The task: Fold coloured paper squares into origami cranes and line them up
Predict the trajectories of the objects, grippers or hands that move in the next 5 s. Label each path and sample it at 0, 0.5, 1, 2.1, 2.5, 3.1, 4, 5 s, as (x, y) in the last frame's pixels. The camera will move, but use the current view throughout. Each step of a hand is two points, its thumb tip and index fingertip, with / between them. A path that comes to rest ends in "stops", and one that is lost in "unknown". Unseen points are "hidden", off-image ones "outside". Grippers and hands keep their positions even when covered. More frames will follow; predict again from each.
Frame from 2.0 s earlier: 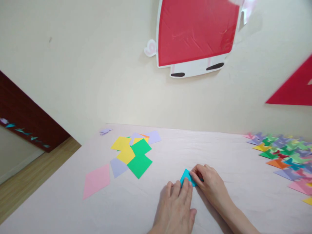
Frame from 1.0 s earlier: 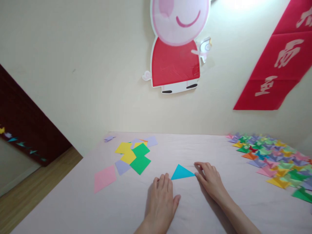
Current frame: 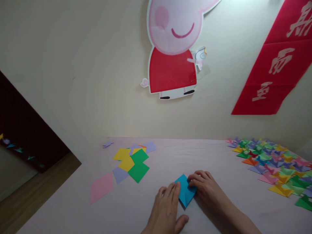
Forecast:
blue origami paper: (185, 190) (183, 183) (183, 182) (183, 182) (184, 183) (185, 183) (190, 188) (183, 187)
left hand: (187, 218)/(180, 185) (186, 213)/(178, 183) (187, 206)/(184, 184) (193, 217)/(187, 188) (190, 212)/(184, 187) (185, 210)/(177, 185) (181, 188)/(188, 183) (184, 218)/(183, 191)
right hand: (199, 188)/(189, 190) (190, 183)/(191, 190) (192, 182)/(187, 183) (191, 180)/(186, 181) (192, 181)/(187, 182) (191, 184)/(188, 178) (198, 196)/(195, 195) (183, 181)/(185, 186)

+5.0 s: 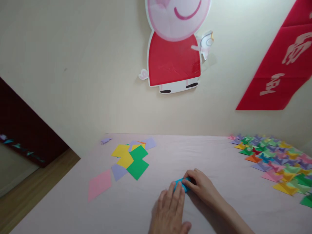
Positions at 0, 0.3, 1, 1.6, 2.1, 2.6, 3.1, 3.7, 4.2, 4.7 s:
left hand: (184, 215)/(183, 188) (193, 223)/(183, 191) (196, 225)/(183, 190) (199, 222)/(184, 191) (194, 220)/(185, 190) (197, 225)/(185, 190) (193, 223)/(182, 194) (179, 214)/(174, 197) (175, 183)/(181, 173) (175, 190)/(181, 192)
right hand: (183, 178)/(185, 183) (182, 176)/(183, 182) (181, 176)/(183, 181) (182, 182)/(178, 174) (186, 181)/(182, 173) (186, 180)/(183, 182) (187, 180)/(183, 182) (198, 182)/(195, 170) (200, 191)/(191, 188) (196, 192)/(183, 192)

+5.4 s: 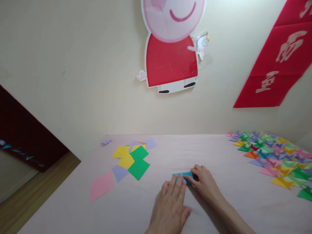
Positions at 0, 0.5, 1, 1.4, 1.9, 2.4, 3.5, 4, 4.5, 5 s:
blue origami paper: (184, 177) (182, 177) (182, 177) (182, 177) (182, 177) (183, 177) (178, 174) (185, 169) (177, 162) (178, 162)
left hand: (187, 205)/(185, 182) (194, 213)/(184, 184) unknown
right hand: (185, 174)/(191, 181) (184, 171)/(190, 179) (184, 171)/(190, 179) (184, 169)/(190, 179) (184, 171)/(190, 179) (186, 180)/(184, 171) (186, 178)/(178, 164) (188, 165)/(188, 170) (184, 164)/(184, 154) (185, 163)/(182, 161)

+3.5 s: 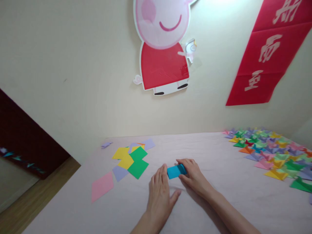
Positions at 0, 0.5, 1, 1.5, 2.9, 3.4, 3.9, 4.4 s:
blue origami paper: (175, 171) (181, 165) (174, 160) (175, 160) (174, 160) (174, 162) (176, 167) (179, 165)
left hand: (174, 189)/(166, 167) (178, 174)/(167, 152) (169, 154)/(165, 149) (176, 160)/(170, 150) (177, 161)/(174, 154) (172, 160)/(171, 154) (178, 159)/(178, 159) (176, 159)/(176, 162)
right hand: (184, 175)/(176, 162) (183, 161)/(184, 166) (181, 161)/(180, 152) (182, 160)/(179, 158) (180, 160)/(180, 163) (180, 161)/(179, 162) (179, 161)/(179, 163) (180, 160)/(181, 162)

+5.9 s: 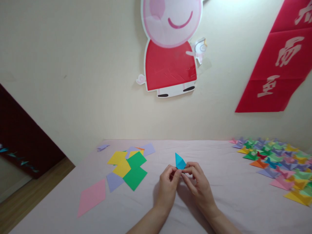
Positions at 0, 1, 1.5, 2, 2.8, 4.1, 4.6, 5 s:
blue origami paper: (180, 163) (183, 170) (183, 173) (181, 174) (183, 171) (182, 184) (181, 187) (180, 186)
left hand: (180, 170)/(181, 176) (179, 171)/(181, 174) (180, 170)/(180, 172) (177, 169)/(178, 174) (182, 174)/(179, 178) (183, 207)/(181, 191) (182, 206)/(182, 187) (182, 208)/(181, 186)
right hand: (184, 173)/(181, 174) (183, 172)/(184, 172) (184, 172)/(187, 174) (181, 173)/(183, 169) (183, 170)/(183, 172) (183, 172)/(178, 171) (185, 185)/(182, 170) (191, 191)/(181, 182)

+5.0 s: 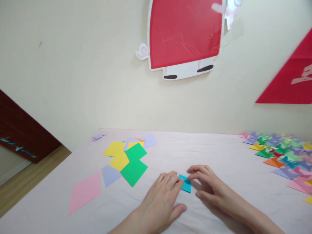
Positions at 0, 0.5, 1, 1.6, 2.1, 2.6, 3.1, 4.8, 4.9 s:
left hand: (188, 210)/(186, 185) (190, 218)/(187, 189) (187, 226)/(186, 197) (190, 220)/(189, 197) stops
right hand: (198, 191)/(187, 180) (191, 187)/(185, 189) (191, 184)/(190, 190) (189, 182)/(189, 187) (189, 182)/(188, 187) (190, 181)/(190, 184) (191, 180)/(189, 182) (195, 186)/(183, 183) (194, 184)/(184, 180)

